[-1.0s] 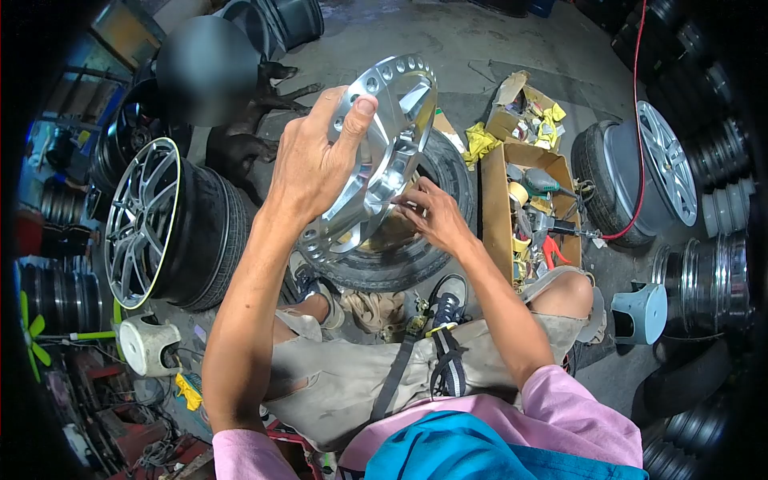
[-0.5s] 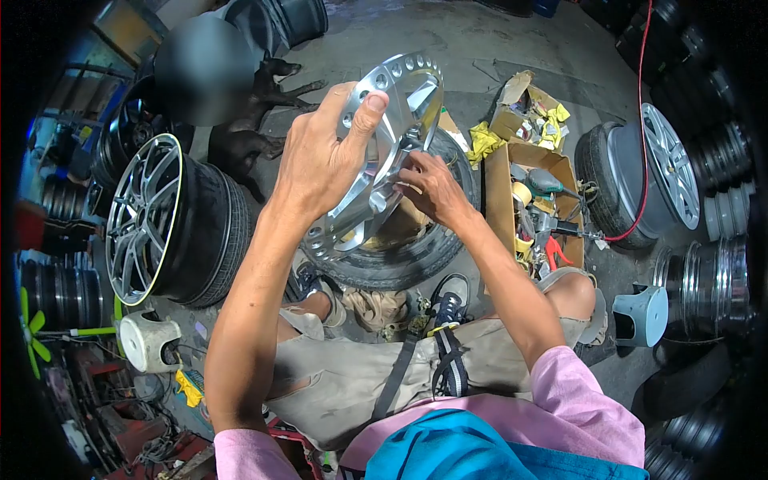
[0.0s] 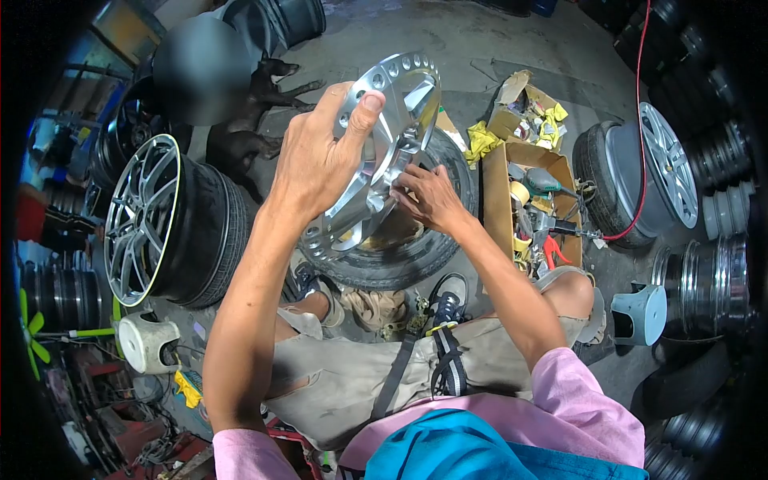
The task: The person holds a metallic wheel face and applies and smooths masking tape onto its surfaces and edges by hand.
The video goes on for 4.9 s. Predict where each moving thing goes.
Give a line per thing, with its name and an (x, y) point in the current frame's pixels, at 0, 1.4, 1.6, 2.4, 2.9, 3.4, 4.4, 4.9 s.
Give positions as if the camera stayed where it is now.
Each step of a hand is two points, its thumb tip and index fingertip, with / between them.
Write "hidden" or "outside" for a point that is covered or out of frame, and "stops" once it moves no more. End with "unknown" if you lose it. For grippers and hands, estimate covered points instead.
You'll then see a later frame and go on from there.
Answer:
silver machined wheel face: (377, 154) (381, 158) (385, 156) (390, 153) (406, 155) (404, 156) (395, 152) (367, 157)
thin craft knife: hidden hidden (378, 230) (385, 258) (386, 259) (378, 252) (425, 206) hidden
left hand: (380, 96)/(360, 95) (355, 106)/(348, 100) (335, 119)/(335, 112) (332, 123)/(332, 112) (333, 170)/(327, 137) (330, 173)/(320, 134) (334, 115)/(336, 108) (346, 118)/(340, 108)
right hand: (396, 194)/(399, 190) (394, 213)/(396, 217) (381, 227)/(379, 236) (373, 224)/(373, 234) (374, 226)/(366, 220) (369, 217)/(360, 216) (424, 203)/(426, 199) (424, 184)/(425, 181)

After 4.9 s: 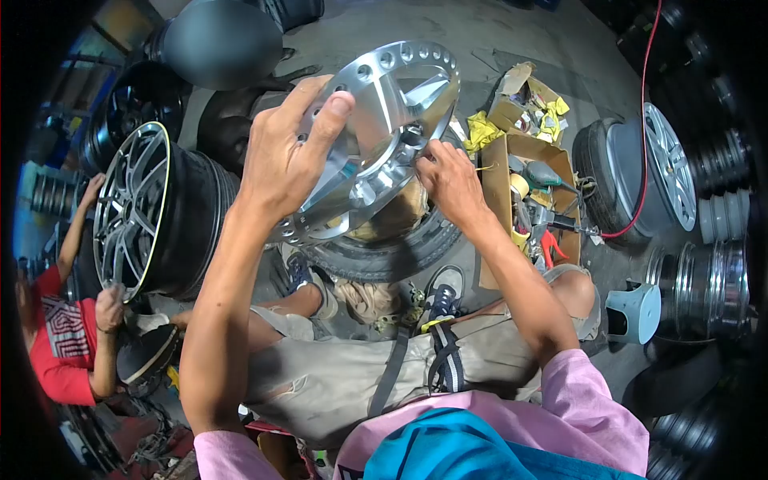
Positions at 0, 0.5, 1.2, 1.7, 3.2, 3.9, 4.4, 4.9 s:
silver machined wheel face: (368, 142) (361, 145) (359, 147) (365, 143) (374, 146) (376, 148) (387, 146) (396, 152)
left hand: (348, 98)/(340, 88) (358, 97)/(341, 84) (364, 95)/(348, 83) (361, 93)/(343, 85) (371, 101)/(349, 91) (380, 100)/(356, 91) (409, 81)/(383, 89) (378, 117)/(362, 107)
right hand: (424, 173)/(426, 171) (419, 161)/(412, 153) (420, 165)/(419, 157) (418, 182)/(425, 178) (399, 184)/(395, 182) (391, 182)/(390, 178) (417, 189)/(418, 196) (365, 170)/(371, 162)

